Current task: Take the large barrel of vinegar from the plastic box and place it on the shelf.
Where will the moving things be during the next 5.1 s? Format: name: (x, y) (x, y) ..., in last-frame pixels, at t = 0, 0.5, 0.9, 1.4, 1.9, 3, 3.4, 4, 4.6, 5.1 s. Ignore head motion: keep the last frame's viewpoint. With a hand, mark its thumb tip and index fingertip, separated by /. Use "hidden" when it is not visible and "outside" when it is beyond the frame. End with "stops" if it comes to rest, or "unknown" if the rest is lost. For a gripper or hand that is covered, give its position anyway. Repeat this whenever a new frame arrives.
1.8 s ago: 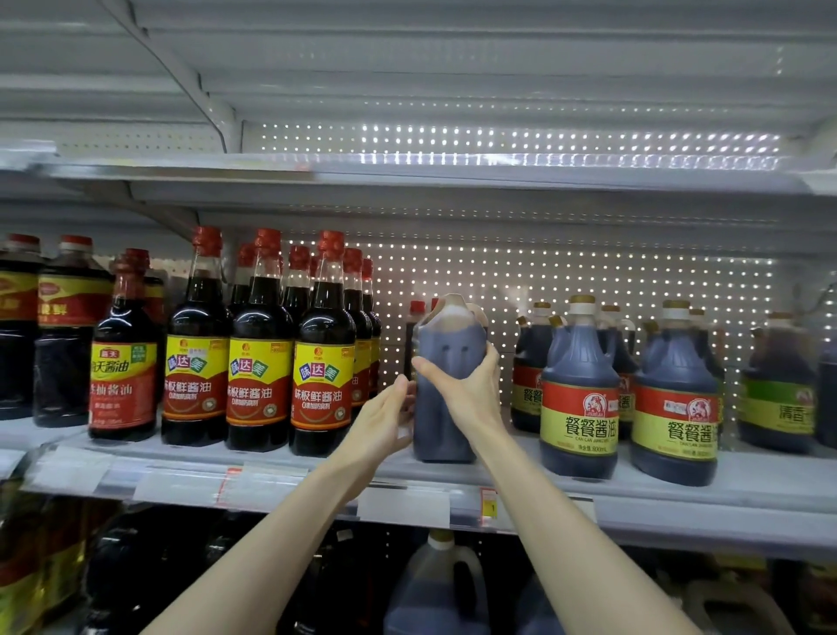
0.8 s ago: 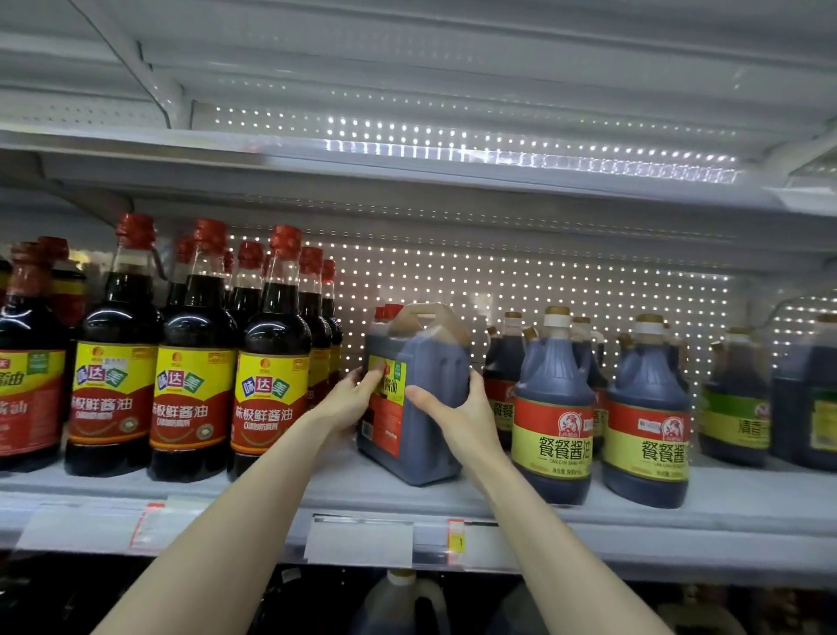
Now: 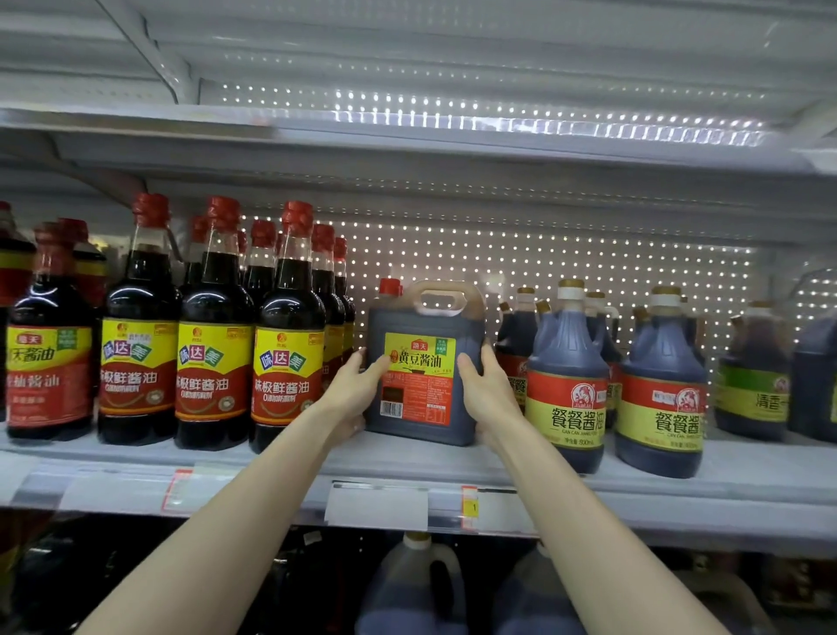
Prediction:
soy sauce jug with red cap and yellow-red label: (424, 365) (425, 362) (426, 360) (426, 359) (426, 358) (415, 347) stops
left hand: (387, 352)/(362, 346) (391, 352)/(367, 348) (395, 352)/(374, 344) (393, 353)/(372, 345) (391, 351)/(376, 346) outside/(508, 574) outside outside outside outside
right hand: (463, 352)/(482, 337) (456, 345)/(475, 337) (457, 342)/(474, 335) (459, 344)/(475, 335) (462, 344)/(475, 338) (664, 627)/(648, 588) outside outside outside outside

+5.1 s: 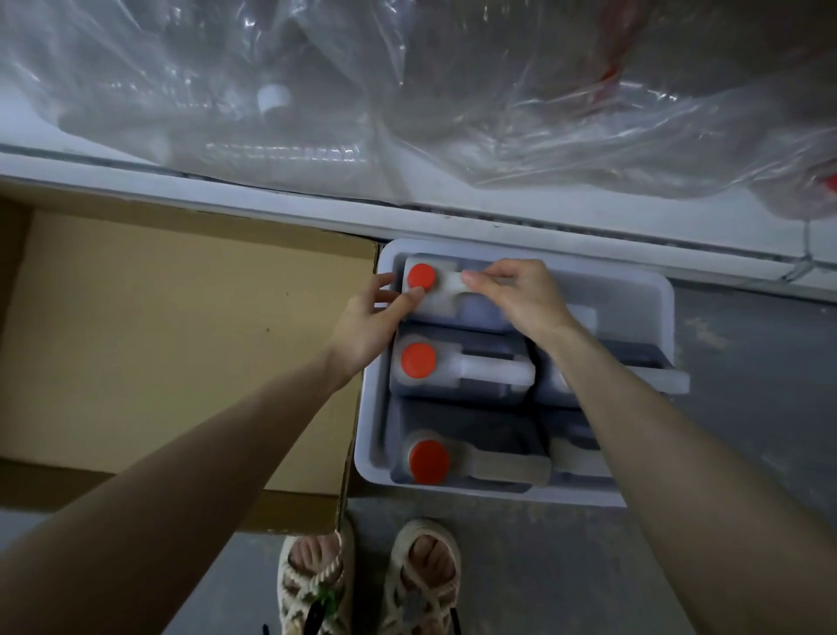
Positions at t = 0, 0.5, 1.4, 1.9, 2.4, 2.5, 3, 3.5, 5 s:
soy sauce jug with red cap and yellow-red label: (458, 292) (474, 283) hidden hidden hidden hidden hidden hidden hidden
left hand: (416, 287)/(402, 275) (419, 288)/(406, 254) unknown
right hand: (459, 273)/(468, 285) (481, 238)/(495, 265) unknown

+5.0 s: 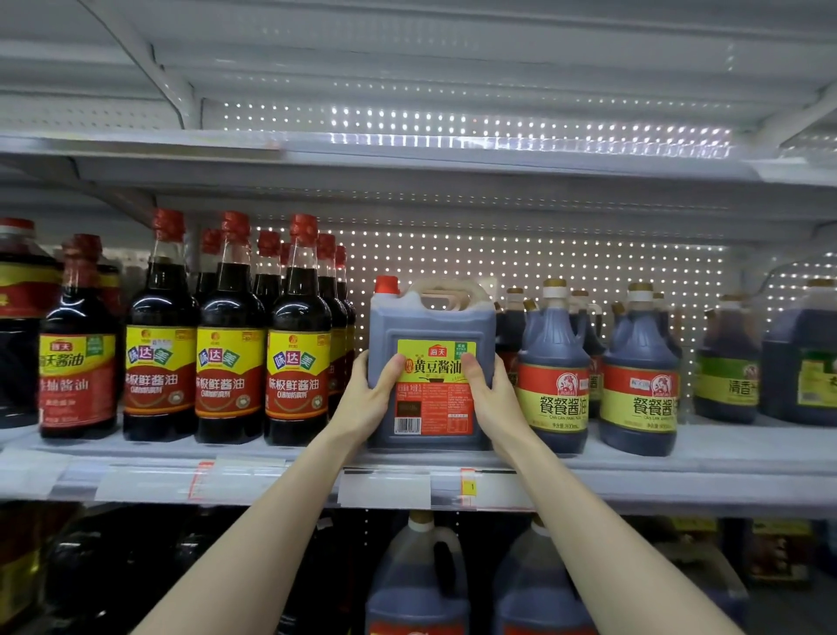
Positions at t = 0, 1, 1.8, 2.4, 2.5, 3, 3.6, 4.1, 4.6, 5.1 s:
left hand: (402, 353)/(388, 345) (403, 361)/(393, 343) (401, 361)/(393, 340) (400, 362)/(392, 345) (401, 360)/(391, 345) (410, 378)/(384, 345) (627, 462)/(563, 406) outside/(812, 550) outside outside
right hand: (462, 351)/(469, 341) (465, 353)/(466, 349) (462, 353)/(468, 346) (458, 353)/(468, 348) (459, 353)/(465, 348) (491, 355)/(502, 338) (725, 436)/(696, 414) outside outside outside

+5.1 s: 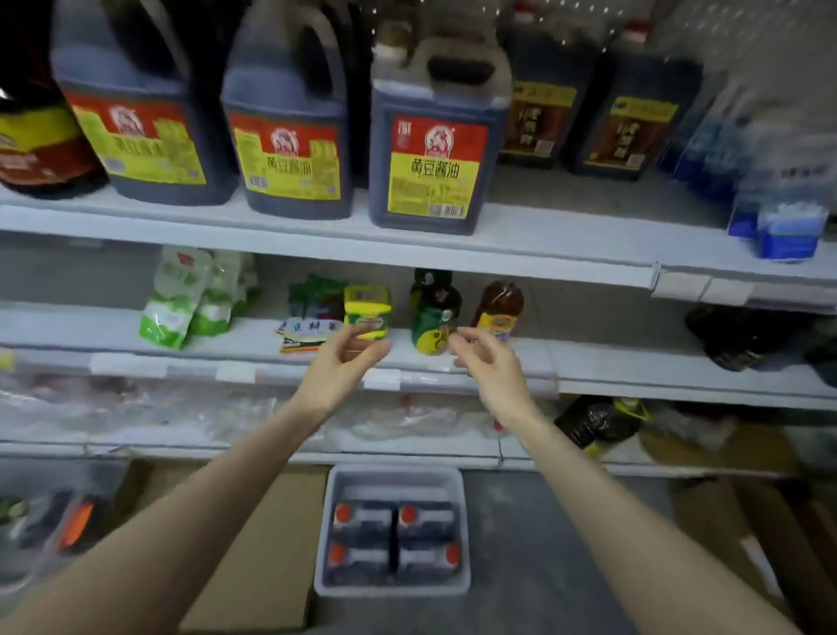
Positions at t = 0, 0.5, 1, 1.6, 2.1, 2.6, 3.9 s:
vinegar jug with red cap and dark red label: (426, 521) (426, 521) (426, 521) (425, 521) (437, 502) (501, 436) (704, 172)
left hand: (391, 341)/(380, 325) (412, 457)/(402, 451) (412, 512)/(404, 511) (410, 511)/(402, 503) (428, 526)/(420, 487) (477, 465)/(458, 390) (687, 178)/(644, 133)
right hand: (451, 340)/(451, 333) (452, 452)/(452, 452) (443, 512)/(446, 506) (423, 518)/(427, 515) (440, 499)/(445, 499) (507, 411)/(519, 424) (743, 96)/(739, 88)

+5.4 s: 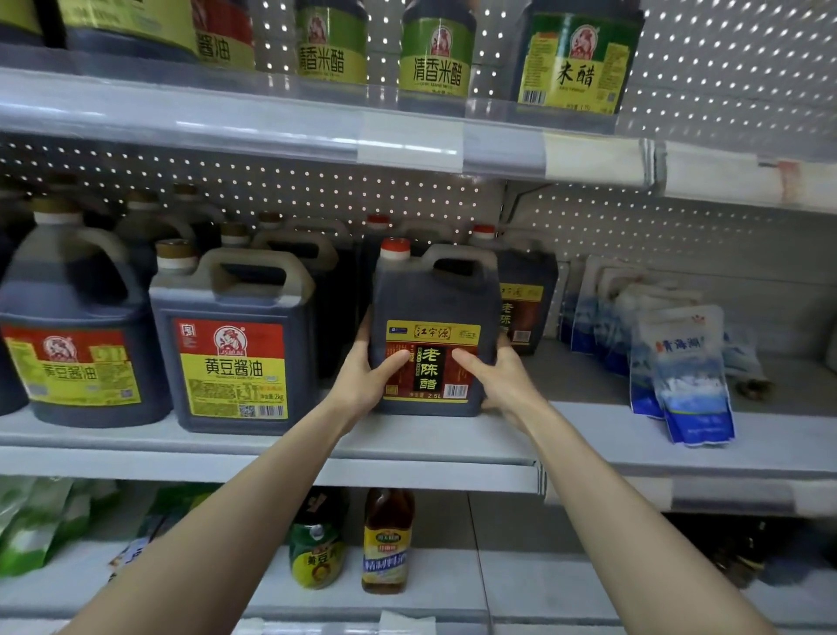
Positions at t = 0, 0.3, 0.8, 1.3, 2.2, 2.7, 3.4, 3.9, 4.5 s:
vinegar jug with red cap and dark red label: (433, 331) (425, 320) (412, 308) (407, 302) stops
left hand: (406, 349)/(381, 313) (399, 332)/(367, 301) (386, 319)/(355, 297) (378, 326)/(348, 316) (376, 327)/(346, 323) (378, 332)/(355, 324) (320, 586)/(315, 563) outside outside
right hand: (453, 348)/(472, 327) (441, 332)/(470, 309) (429, 317)/(459, 298) (433, 325)/(456, 318) (435, 330)/(452, 325) (436, 331)/(451, 325) (400, 586)/(404, 576) outside outside

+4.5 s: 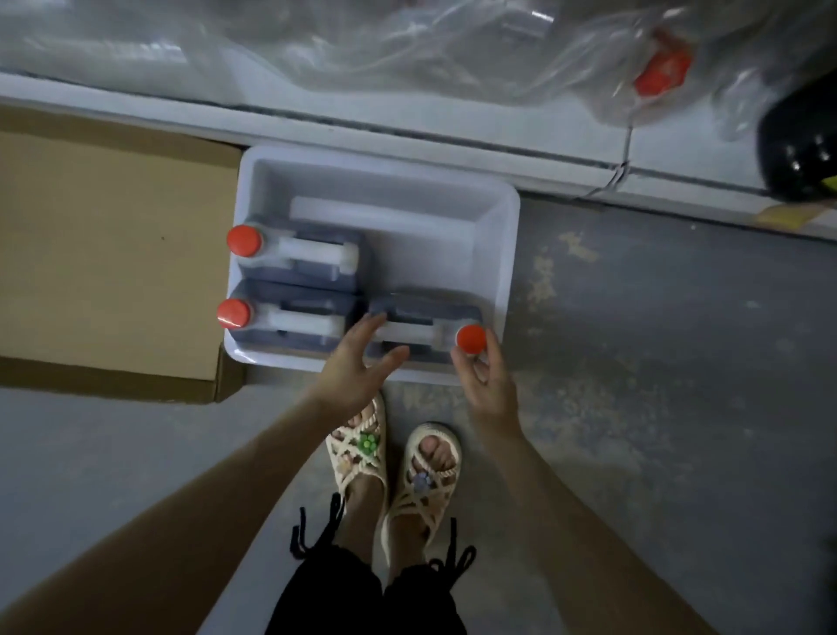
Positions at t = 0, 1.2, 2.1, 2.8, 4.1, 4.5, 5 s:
dark vinegar jug with red cap: (425, 333) (432, 289) hidden hidden hidden hidden hidden
left hand: (405, 343)/(384, 307) (429, 247)/(410, 252) unknown
right hand: (455, 346)/(468, 320) (469, 247)/(468, 250) unknown

